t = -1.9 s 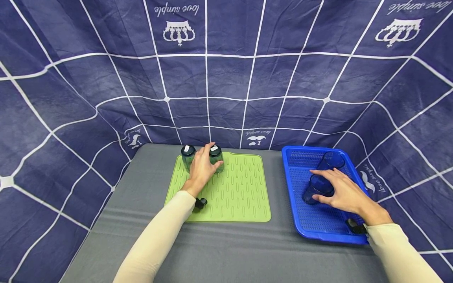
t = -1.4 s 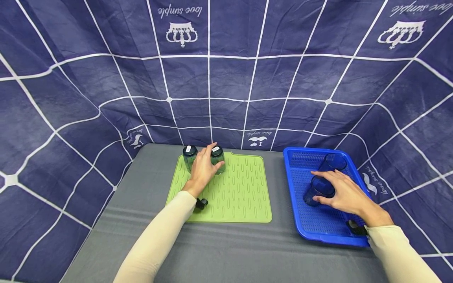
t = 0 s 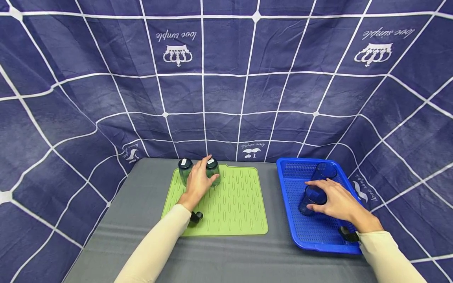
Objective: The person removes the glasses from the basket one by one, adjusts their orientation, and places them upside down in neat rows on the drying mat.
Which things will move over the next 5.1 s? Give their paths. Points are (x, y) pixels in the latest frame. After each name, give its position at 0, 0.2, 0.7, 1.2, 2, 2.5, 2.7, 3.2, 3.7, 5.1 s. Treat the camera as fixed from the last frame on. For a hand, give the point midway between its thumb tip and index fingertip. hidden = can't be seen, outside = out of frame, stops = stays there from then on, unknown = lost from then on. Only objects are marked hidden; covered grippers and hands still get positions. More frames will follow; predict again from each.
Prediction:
dark translucent drinking glass: (311, 200) (312, 200) (312, 200) (312, 199) (312, 195) (314, 193) (314, 192) (314, 190) (313, 187) (306, 183)
right hand: (306, 197) (306, 197) (307, 197) (307, 196) (308, 191) (309, 190) (309, 189) (309, 187) (309, 184) (303, 180)

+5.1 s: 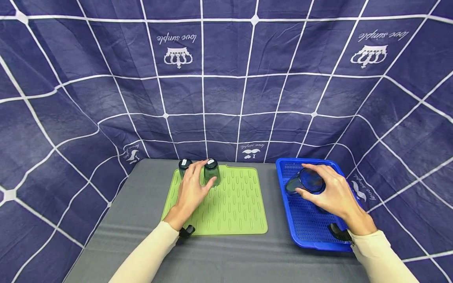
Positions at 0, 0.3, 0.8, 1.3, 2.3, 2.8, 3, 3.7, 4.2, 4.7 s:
dark translucent drinking glass: (304, 182) (302, 182) (296, 182) (290, 181) (274, 182) (264, 183) (262, 183) (252, 183) (248, 182) (245, 183)
left hand: (208, 170) (209, 170) (211, 170) (214, 171) (221, 176) (225, 181) (226, 182) (230, 185) (234, 185) (236, 186)
right hand: (301, 179) (299, 179) (294, 179) (289, 178) (275, 178) (267, 179) (266, 179) (260, 179) stops

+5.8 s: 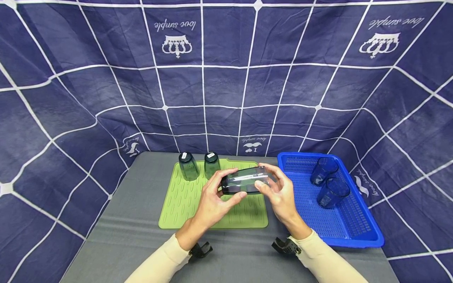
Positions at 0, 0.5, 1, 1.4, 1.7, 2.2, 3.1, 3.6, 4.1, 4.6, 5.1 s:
left hand: (239, 184) (239, 184) (239, 185) (238, 186) (237, 187) (237, 187) (234, 186) (233, 185) (233, 184) (229, 182) (227, 182)
right hand: (257, 176) (256, 175) (256, 176) (256, 176) (255, 176) (257, 175) (269, 171) (280, 167) (286, 166) (293, 163) (298, 162)

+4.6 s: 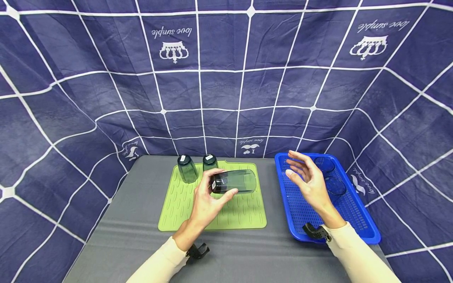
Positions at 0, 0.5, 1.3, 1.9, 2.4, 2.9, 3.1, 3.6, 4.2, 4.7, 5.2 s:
dark translucent drinking glass: (234, 182) (233, 182) (233, 180) (233, 175) (234, 173) (234, 172) (235, 171) stops
left hand: (227, 182) (225, 182) (228, 179) (229, 172) (231, 169) (232, 166) (232, 165) (234, 164) (236, 163) stops
right hand: (288, 163) (293, 161) (301, 157) (306, 153) (312, 150) (317, 150) (318, 151) (317, 156) (315, 162) stops

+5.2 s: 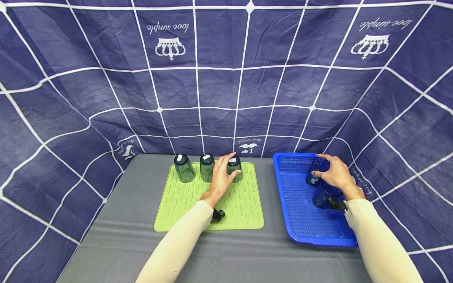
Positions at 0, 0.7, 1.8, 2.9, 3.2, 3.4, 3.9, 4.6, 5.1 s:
dark translucent drinking glass: (317, 171) (318, 172) (319, 172) (316, 168) (316, 167) (315, 165) (312, 163) (306, 164) (301, 165)
right hand: (316, 164) (316, 165) (315, 165) (314, 160) (312, 158) (311, 158) (308, 156) (302, 157) (297, 159)

